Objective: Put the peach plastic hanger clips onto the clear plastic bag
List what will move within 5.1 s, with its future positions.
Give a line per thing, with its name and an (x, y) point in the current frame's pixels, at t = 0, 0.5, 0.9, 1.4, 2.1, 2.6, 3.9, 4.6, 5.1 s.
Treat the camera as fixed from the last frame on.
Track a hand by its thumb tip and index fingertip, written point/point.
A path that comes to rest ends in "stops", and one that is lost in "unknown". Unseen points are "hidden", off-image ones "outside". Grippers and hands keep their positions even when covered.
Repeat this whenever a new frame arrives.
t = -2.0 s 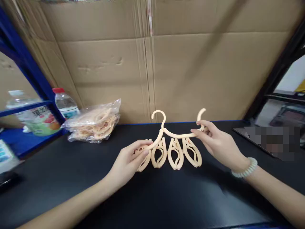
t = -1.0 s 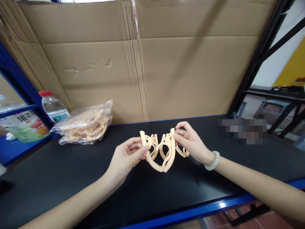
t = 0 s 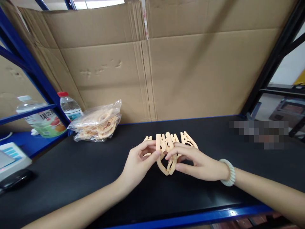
peach folding hanger: (166, 156) (164, 155) (167, 157) (208, 140) (201, 141) (189, 130) (183, 124) stops
peach folding hanger: (189, 141) (189, 141) (189, 141) (189, 141) (185, 141) (175, 131) (172, 125) stops
peach folding hanger: (175, 141) (175, 141) (175, 141) (175, 141) (173, 147) (164, 133) (161, 126) stops
peach folding hanger: (163, 142) (163, 142) (163, 142) (163, 142) (158, 146) (152, 134) (151, 128) stops
peach folding hanger: (147, 141) (147, 141) (147, 141) (147, 141) (143, 147) (139, 136) (140, 131) stops
clear plastic bag: (97, 114) (97, 114) (97, 114) (97, 114) (97, 114) (97, 114) (125, 110) (185, 164) (176, 164)
left hand: (162, 152)/(162, 145) (160, 150)/(157, 148) (162, 154)/(162, 150) (158, 165)/(167, 153) (168, 182)/(170, 156) (165, 157)/(162, 139) (126, 125)/(137, 122) (173, 184)/(177, 183) (170, 168)/(175, 151)
right hand: (175, 168)/(165, 162) (176, 168)/(168, 162) (178, 172)/(163, 159) (198, 136)/(207, 140) (185, 173)/(177, 148) (167, 149)/(165, 134) (178, 133)/(173, 130) (180, 143)/(176, 139) (170, 163)/(166, 143)

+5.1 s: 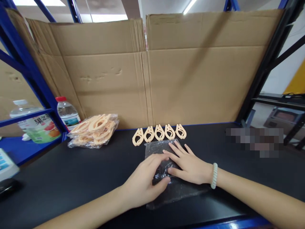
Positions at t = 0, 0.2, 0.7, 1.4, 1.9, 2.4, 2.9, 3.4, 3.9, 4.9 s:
peach folding hanger: (181, 132) (181, 132) (181, 132) (183, 136) (189, 138) (190, 139) (177, 165) (174, 149) (175, 153) (175, 153)
peach folding hanger: (170, 132) (170, 132) (170, 132) (170, 132) (170, 132) (170, 132) (170, 132) (170, 132) (170, 132) (192, 132)
clear plastic bag: (173, 173) (173, 173) (174, 168) (173, 169) (172, 171) (169, 169) (166, 168) (168, 169) (171, 171) (169, 175)
left hand: (166, 178)/(172, 159) (165, 188)/(173, 162) (170, 185)/(174, 176) (165, 180)/(173, 182) (165, 184)/(175, 178) (164, 185)/(178, 171) (162, 186)/(177, 165) (164, 187)/(180, 167) (166, 188)/(179, 171) (158, 181)/(172, 180)
right hand: (167, 171)/(163, 151) (168, 180)/(164, 151) (197, 135)/(179, 130) (185, 139)/(179, 135) (199, 142)/(191, 139) (198, 129)/(200, 128) (182, 178)/(188, 187) (176, 166)/(175, 166) (183, 134)/(172, 132) (200, 128)/(198, 127)

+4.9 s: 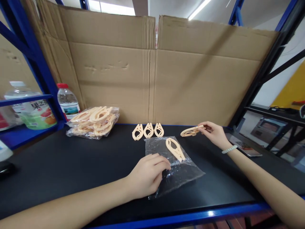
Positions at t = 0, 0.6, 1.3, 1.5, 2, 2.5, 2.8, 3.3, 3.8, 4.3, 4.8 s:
peach folding hanger: (192, 132) (191, 169) (159, 151) (155, 150) (156, 146) stops
peach folding hanger: (159, 130) (159, 130) (159, 130) (159, 130) (159, 130) (159, 130) (159, 131) (174, 133) (175, 131) (178, 131) (178, 132)
left hand: (159, 172)/(172, 172) (160, 172)/(174, 167) (163, 172)/(177, 165) (163, 171)/(177, 163) (163, 172)/(178, 165) (159, 171)/(173, 171) (157, 173)/(172, 173) (155, 168)/(170, 170) (158, 166)/(171, 170) stops
right hand: (199, 129)/(197, 128) (199, 172)/(200, 172) (174, 181)/(165, 175) (173, 182)/(161, 171) (173, 208)/(156, 177) (173, 132)/(164, 129) (165, 130)/(156, 128) (187, 138)/(179, 135) (181, 137)/(174, 136) (180, 138)/(177, 137) (234, 131)/(229, 129)

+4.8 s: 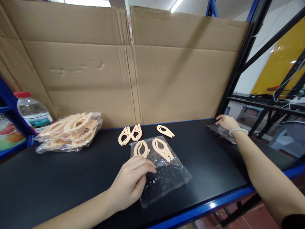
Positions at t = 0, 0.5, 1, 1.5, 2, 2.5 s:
peach folding hanger: (165, 131) (165, 131) (166, 130) (169, 128) (172, 127) (175, 133)
right hand: (219, 121)/(214, 120) (176, 133)/(170, 127) (172, 136)/(164, 135) (173, 130)/(167, 129) (179, 122)/(176, 120) (189, 129)/(186, 126)

